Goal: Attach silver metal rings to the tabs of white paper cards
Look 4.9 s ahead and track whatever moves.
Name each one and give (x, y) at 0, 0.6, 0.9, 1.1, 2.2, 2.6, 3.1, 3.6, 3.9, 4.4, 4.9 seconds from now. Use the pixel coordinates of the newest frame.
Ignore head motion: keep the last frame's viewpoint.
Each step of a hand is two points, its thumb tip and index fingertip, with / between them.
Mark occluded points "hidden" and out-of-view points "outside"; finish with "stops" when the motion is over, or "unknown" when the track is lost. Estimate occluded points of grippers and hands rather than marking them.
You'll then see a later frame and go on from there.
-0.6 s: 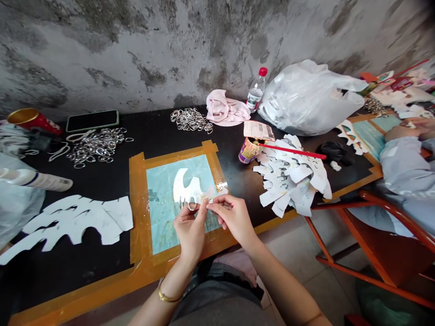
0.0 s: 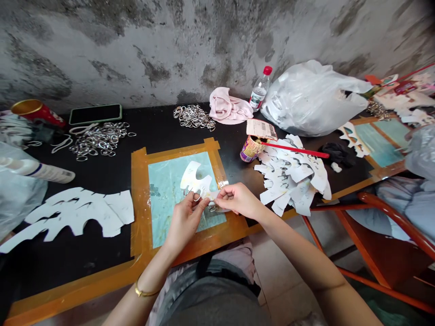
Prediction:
left hand: (209, 200)/(200, 206) (207, 194)/(201, 201) (206, 194)/(202, 201) (209, 194)/(205, 202) (203, 193)/(203, 195) (198, 194)/(196, 198) (204, 199)/(199, 204) (201, 199)/(194, 205) (207, 204)/(202, 207) (210, 207)/(206, 210) (209, 209)/(210, 205)
right hand: (214, 203)/(219, 206) (210, 198)/(216, 201) (209, 199)/(212, 204) (211, 199)/(216, 204) (205, 207)/(217, 211) (207, 207)/(217, 208) (210, 201)/(212, 204) (244, 187)/(236, 184) (213, 201)/(213, 204) (217, 201)/(215, 205) (213, 202)/(214, 207)

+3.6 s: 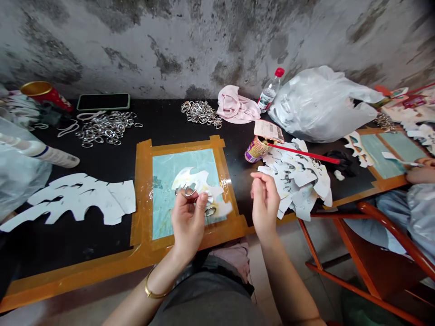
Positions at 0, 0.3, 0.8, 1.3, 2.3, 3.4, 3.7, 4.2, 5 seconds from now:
white cut-out card with silver rings: (202, 187) (200, 183) (204, 186) (208, 188) (196, 190) (221, 189) (218, 197) (219, 189) (214, 198)
left hand: (206, 195)/(199, 200) (211, 201)/(206, 203) (213, 204)/(209, 206) (214, 205)/(215, 201) (203, 197)/(199, 192) (222, 208)/(215, 202) (216, 204)/(221, 202) (200, 195)/(200, 182) (210, 201)/(207, 206)
right hand: (250, 186)/(242, 183) (218, 197)/(218, 201) (222, 198)/(219, 202) (218, 199)/(218, 204) (207, 199)/(205, 196) (224, 202)/(228, 211) (227, 199)/(231, 209) (223, 196)/(231, 206) (221, 201)/(221, 209)

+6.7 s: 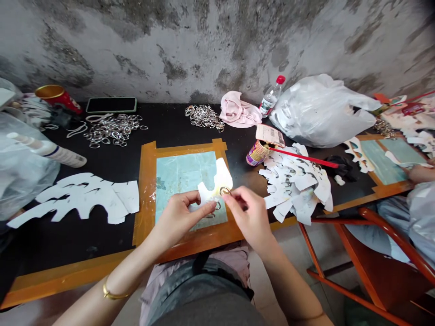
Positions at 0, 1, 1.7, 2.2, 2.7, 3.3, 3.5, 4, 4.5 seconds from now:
white cut-out card with silver rings: (213, 191) (217, 206) (222, 201) (221, 204) (219, 204) (218, 205) (219, 204) (213, 201) (212, 205)
left hand: (216, 203)/(213, 205) (224, 219)/(211, 231) (219, 209)/(216, 223) (221, 209)/(216, 219) (216, 207)/(211, 221) (216, 205)/(213, 219) (218, 213)/(216, 222) (212, 204)/(217, 208) (208, 202)/(204, 212)
right hand: (226, 195)/(228, 200) (220, 213)/(226, 213) (223, 209)/(227, 212) (224, 209)/(223, 211) (218, 216)/(215, 209) (221, 205)/(220, 210) (223, 206)/(222, 212) (235, 207)/(216, 205) (221, 198)/(221, 202)

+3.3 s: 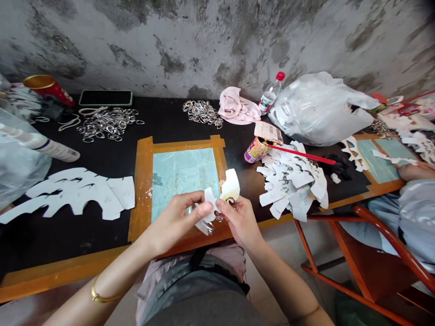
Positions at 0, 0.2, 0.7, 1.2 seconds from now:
left hand: (213, 201)/(210, 216) (216, 209)/(213, 218) (210, 201)/(214, 205) (206, 199)/(201, 208)
right hand: (218, 201)/(217, 206) (221, 202)/(219, 208) (233, 203)/(213, 201) (219, 195)/(218, 198)

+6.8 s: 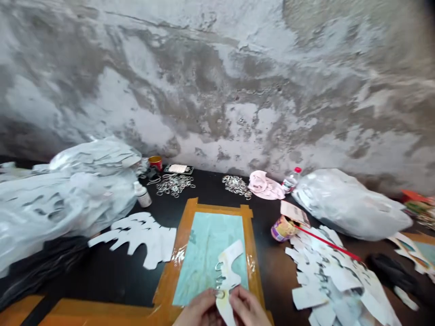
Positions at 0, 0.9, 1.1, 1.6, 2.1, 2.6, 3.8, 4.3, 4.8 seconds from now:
right hand: (231, 294)/(233, 307) (235, 301)/(236, 308) (235, 301)/(236, 307) (234, 304)/(235, 310) (235, 305)/(235, 310) (247, 294)/(244, 290) (239, 305)/(240, 313) (235, 309)/(234, 312) (236, 312)/(233, 314)

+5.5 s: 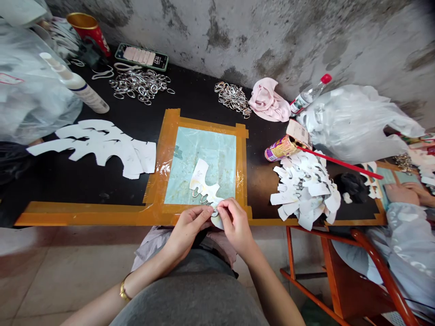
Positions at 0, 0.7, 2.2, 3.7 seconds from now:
left hand: (214, 210)/(218, 216) (216, 213)/(218, 216) (223, 220)/(224, 223) unknown
right hand: (220, 209)/(218, 212) (222, 211)/(218, 212) (220, 215)/(229, 213) unknown

